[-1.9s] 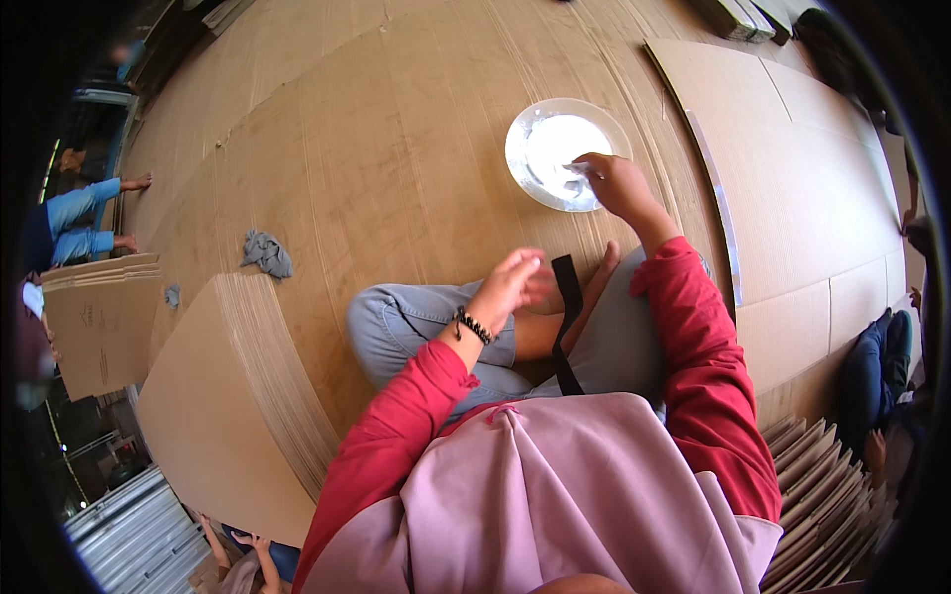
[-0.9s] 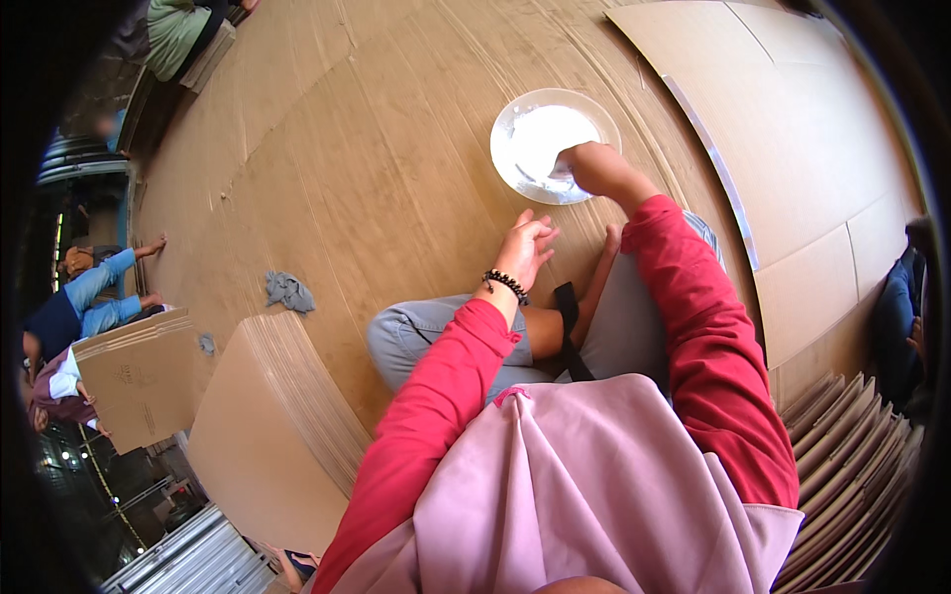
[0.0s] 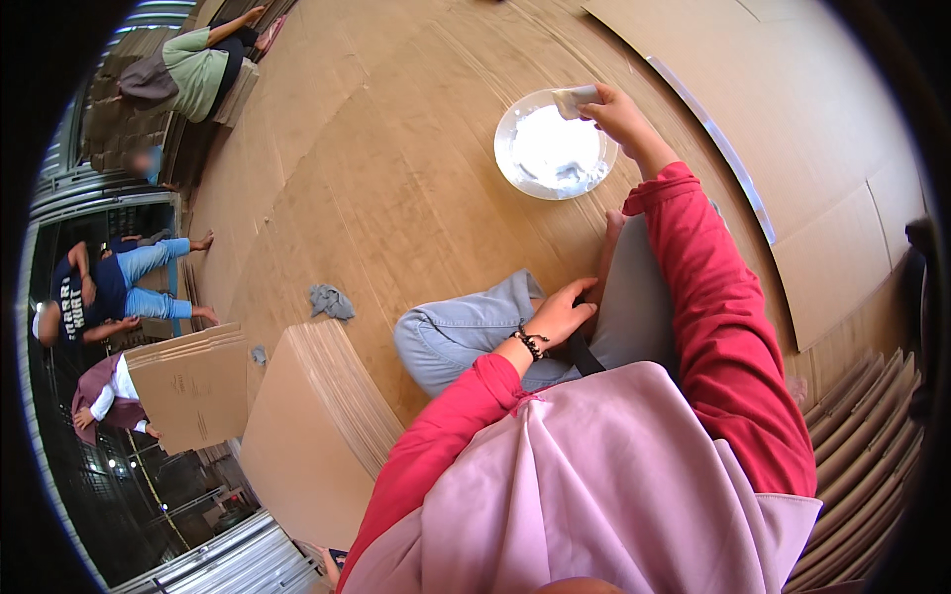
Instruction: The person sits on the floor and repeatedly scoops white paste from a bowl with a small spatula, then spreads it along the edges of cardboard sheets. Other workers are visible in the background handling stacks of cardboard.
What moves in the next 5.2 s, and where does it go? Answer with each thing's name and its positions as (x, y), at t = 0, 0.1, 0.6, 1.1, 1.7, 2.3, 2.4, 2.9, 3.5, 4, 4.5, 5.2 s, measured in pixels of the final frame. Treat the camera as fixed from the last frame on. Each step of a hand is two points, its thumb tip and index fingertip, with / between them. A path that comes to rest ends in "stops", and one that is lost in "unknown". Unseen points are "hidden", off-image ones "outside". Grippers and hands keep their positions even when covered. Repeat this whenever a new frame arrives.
small flat plastic spatula: (575, 101) (578, 100) (586, 106) (589, 109) (590, 109) (591, 108) (589, 108) (588, 109) (592, 107) (605, 91) (738, 103) (634, 43)
left hand: (589, 306)/(589, 280) (586, 309)/(592, 300) (573, 344)/(568, 345) (584, 331)/(581, 332) (588, 325)/(586, 325) (594, 323)/(593, 322) (593, 323)/(593, 321) (593, 323)/(594, 321) (594, 318)/(596, 314) (545, 237)/(551, 231) (459, 243)/(431, 248) (458, 249)/(429, 252)
right hand: (580, 108)/(575, 97) (586, 110)/(581, 99) (595, 113)/(587, 103) (596, 115)/(585, 104) (597, 112)/(587, 104) (598, 111)/(591, 104) (596, 111)/(590, 105) (595, 113)/(586, 106) (596, 110)/(589, 102) (610, 94)/(605, 85) (740, 108)/(746, 98) (642, 47)/(638, 43)

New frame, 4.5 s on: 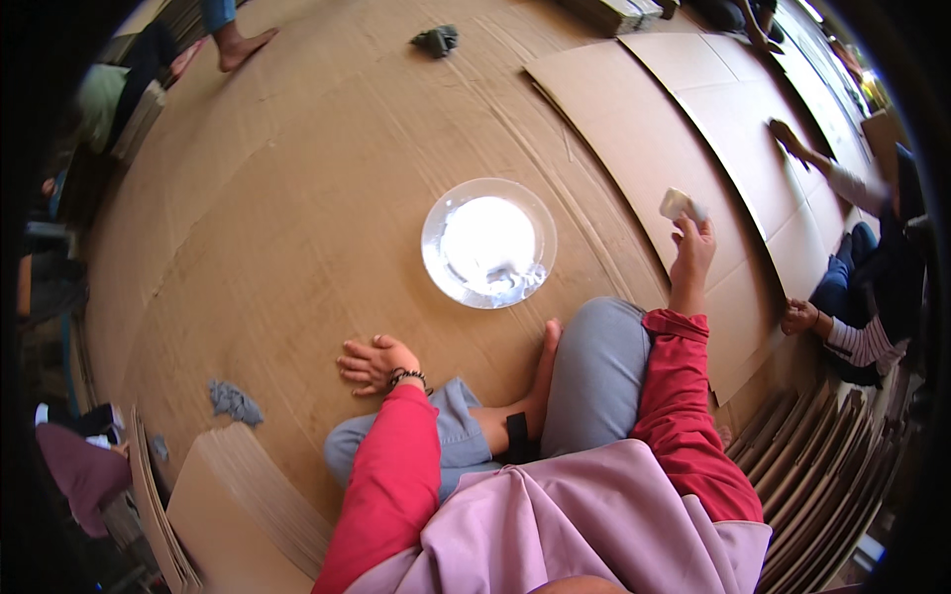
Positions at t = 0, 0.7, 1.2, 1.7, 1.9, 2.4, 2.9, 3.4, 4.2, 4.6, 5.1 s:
small flat plastic spatula: (681, 206) (580, 129) (609, 181) (645, 231) (654, 263) (686, 299) (596, 130) (641, 211) (670, 282) (652, 220) (691, 314)
right hand: (683, 213)/(688, 201) (589, 135)/(584, 128) (617, 193)/(610, 178) (653, 248)/(647, 230) (662, 281)/(654, 260) (688, 307)/(687, 288) (616, 125)/(607, 125) (662, 211)/(653, 212) (681, 291)/(675, 277) (673, 225)/(665, 223) (707, 322)/(701, 314)

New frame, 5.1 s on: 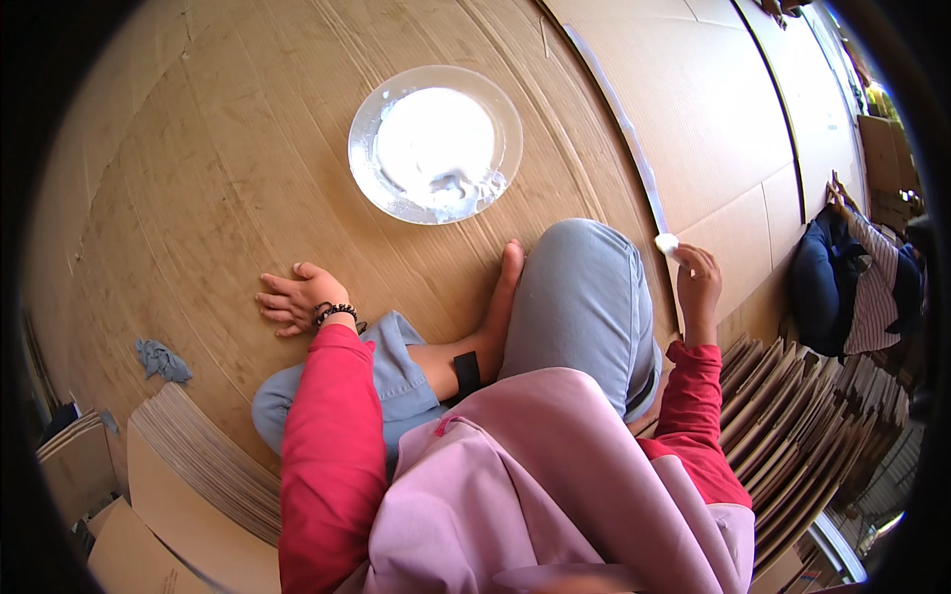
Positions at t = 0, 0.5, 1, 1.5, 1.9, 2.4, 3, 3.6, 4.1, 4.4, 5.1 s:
small flat plastic spatula: (669, 245) (672, 219) (673, 230) (627, 133) (644, 165) (565, 225) (594, 202) (470, 250) (466, 252) (467, 256) (472, 258)
right hand: (686, 257)/(681, 248) (686, 237)/(681, 225) (688, 244)/(685, 233) (638, 137)/(632, 127) (669, 174)/(657, 169) (585, 239)/(579, 225) (596, 220)/(595, 206) (485, 264)/(470, 245) (483, 267)/(466, 248) stops

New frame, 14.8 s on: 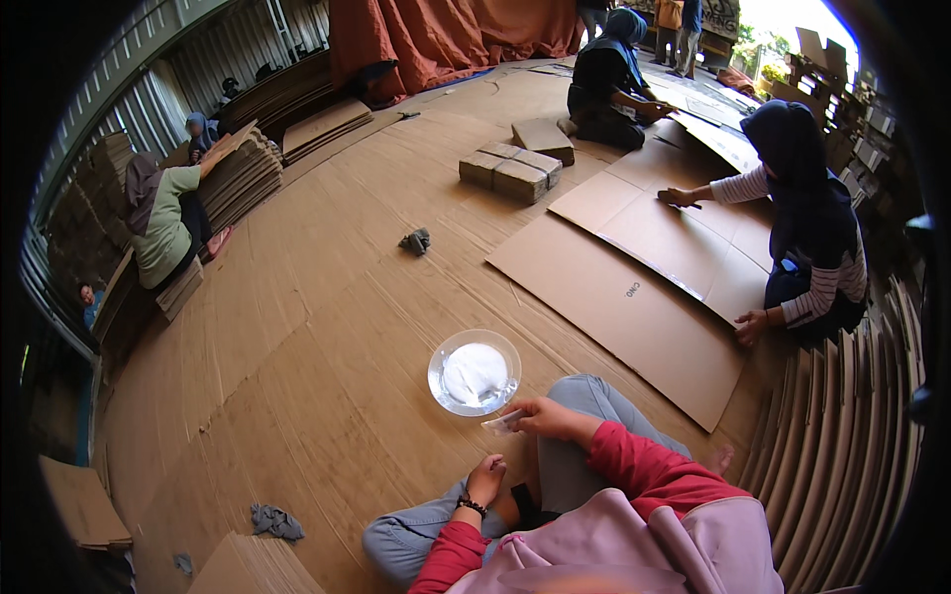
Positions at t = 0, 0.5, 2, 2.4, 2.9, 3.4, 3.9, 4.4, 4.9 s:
small flat plastic spatula: (501, 423) (502, 423) (514, 413) (515, 414) (517, 411) (513, 406) (510, 389) (492, 381) (477, 375)
left hand: (504, 464)/(501, 460) (505, 463)/(501, 456) (517, 451)/(514, 444) (519, 451)/(517, 444) (519, 449)/(516, 444) (519, 447)/(516, 440) (487, 455)/(484, 446) outside outside
right hand: (515, 427)/(503, 419) (514, 426)/(503, 417) (525, 412)/(515, 408) (526, 411)/(517, 408) (528, 411)/(518, 407) (528, 401)/(518, 394) (520, 388)/(513, 379) (459, 363)/(447, 352) (483, 373)/(475, 369)

